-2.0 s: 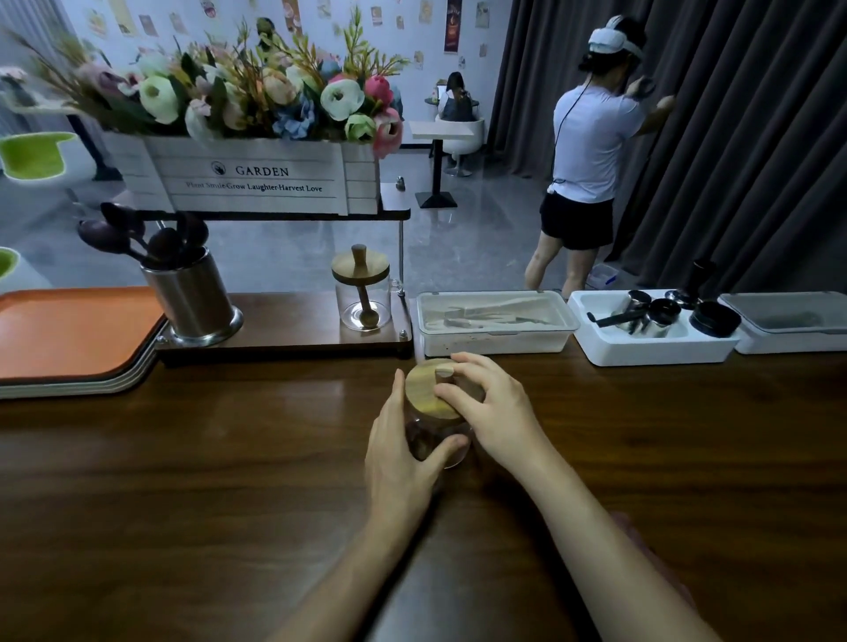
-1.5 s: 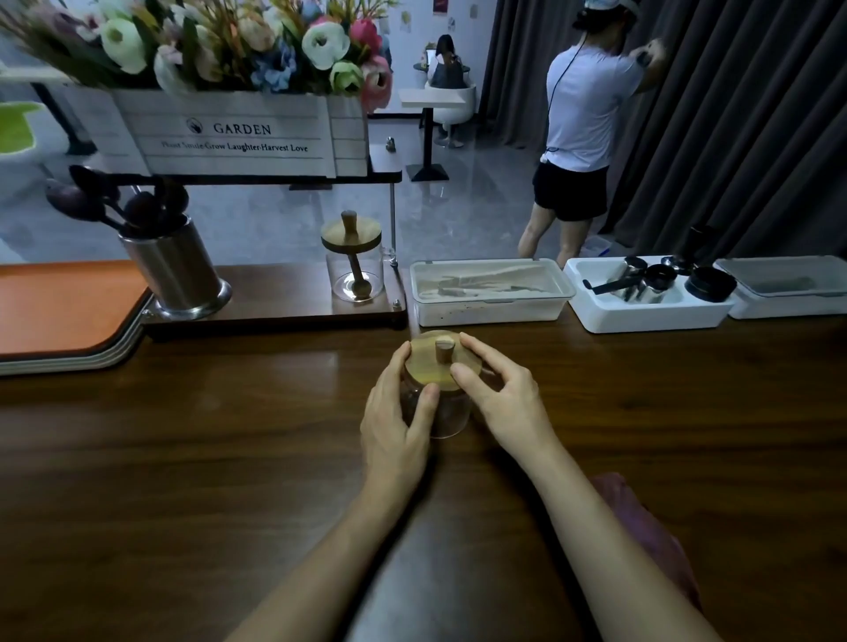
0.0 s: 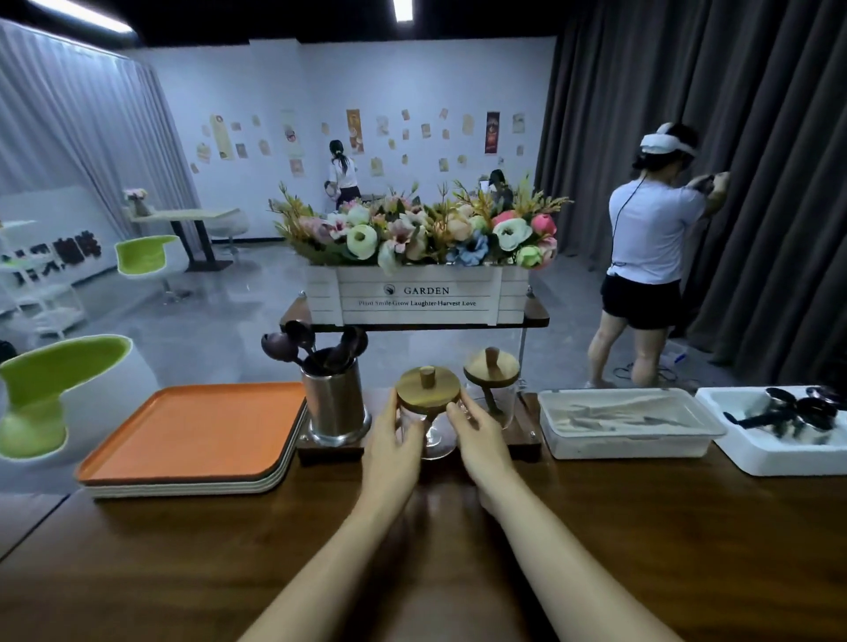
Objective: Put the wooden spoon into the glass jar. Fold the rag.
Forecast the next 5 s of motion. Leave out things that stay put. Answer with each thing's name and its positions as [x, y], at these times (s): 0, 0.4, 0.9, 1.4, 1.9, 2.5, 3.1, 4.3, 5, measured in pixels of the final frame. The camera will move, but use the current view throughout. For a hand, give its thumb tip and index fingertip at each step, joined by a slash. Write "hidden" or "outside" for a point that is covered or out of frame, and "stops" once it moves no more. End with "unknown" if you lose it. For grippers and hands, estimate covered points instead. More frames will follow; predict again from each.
glass jar with wooden lid and spoon: [430, 412] [422, 398] stops
left hand: [422, 419]/[417, 381] [410, 401]/[400, 371] [407, 415]/[381, 377] [597, 561]/[604, 530] outside outside [751, 563]/[745, 557] outside outside
right hand: [448, 408]/[450, 387] [436, 392]/[442, 377] [437, 400]/[447, 378] [690, 536]/[666, 514] outside outside outside outside/[692, 622] outside

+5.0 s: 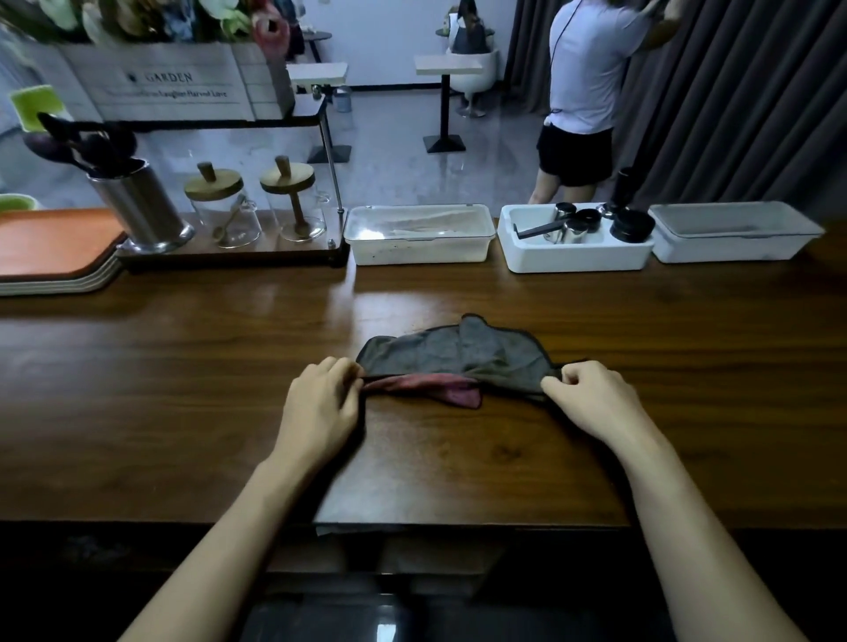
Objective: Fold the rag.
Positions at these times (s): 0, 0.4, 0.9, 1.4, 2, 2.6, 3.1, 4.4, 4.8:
purple and gray rag: [457, 361] [447, 333] [438, 367] [434, 336] [429, 305] [426, 345] [434, 342] [425, 339] [419, 337]
left hand: [355, 383]/[357, 383] [286, 300]/[294, 300] [304, 332]/[302, 350] [293, 328]/[301, 301] [256, 297]/[267, 279] [408, 287]/[410, 284] [404, 323]/[407, 278] [371, 328]/[369, 325] [385, 364]/[388, 331]
right hand: [548, 379]/[573, 400] [596, 293]/[591, 308] [542, 348]/[547, 362] [557, 288]/[549, 299] [586, 265]/[576, 272] [423, 304]/[429, 282] [438, 300]/[436, 281] [468, 313]/[471, 308] [438, 361]/[433, 332]

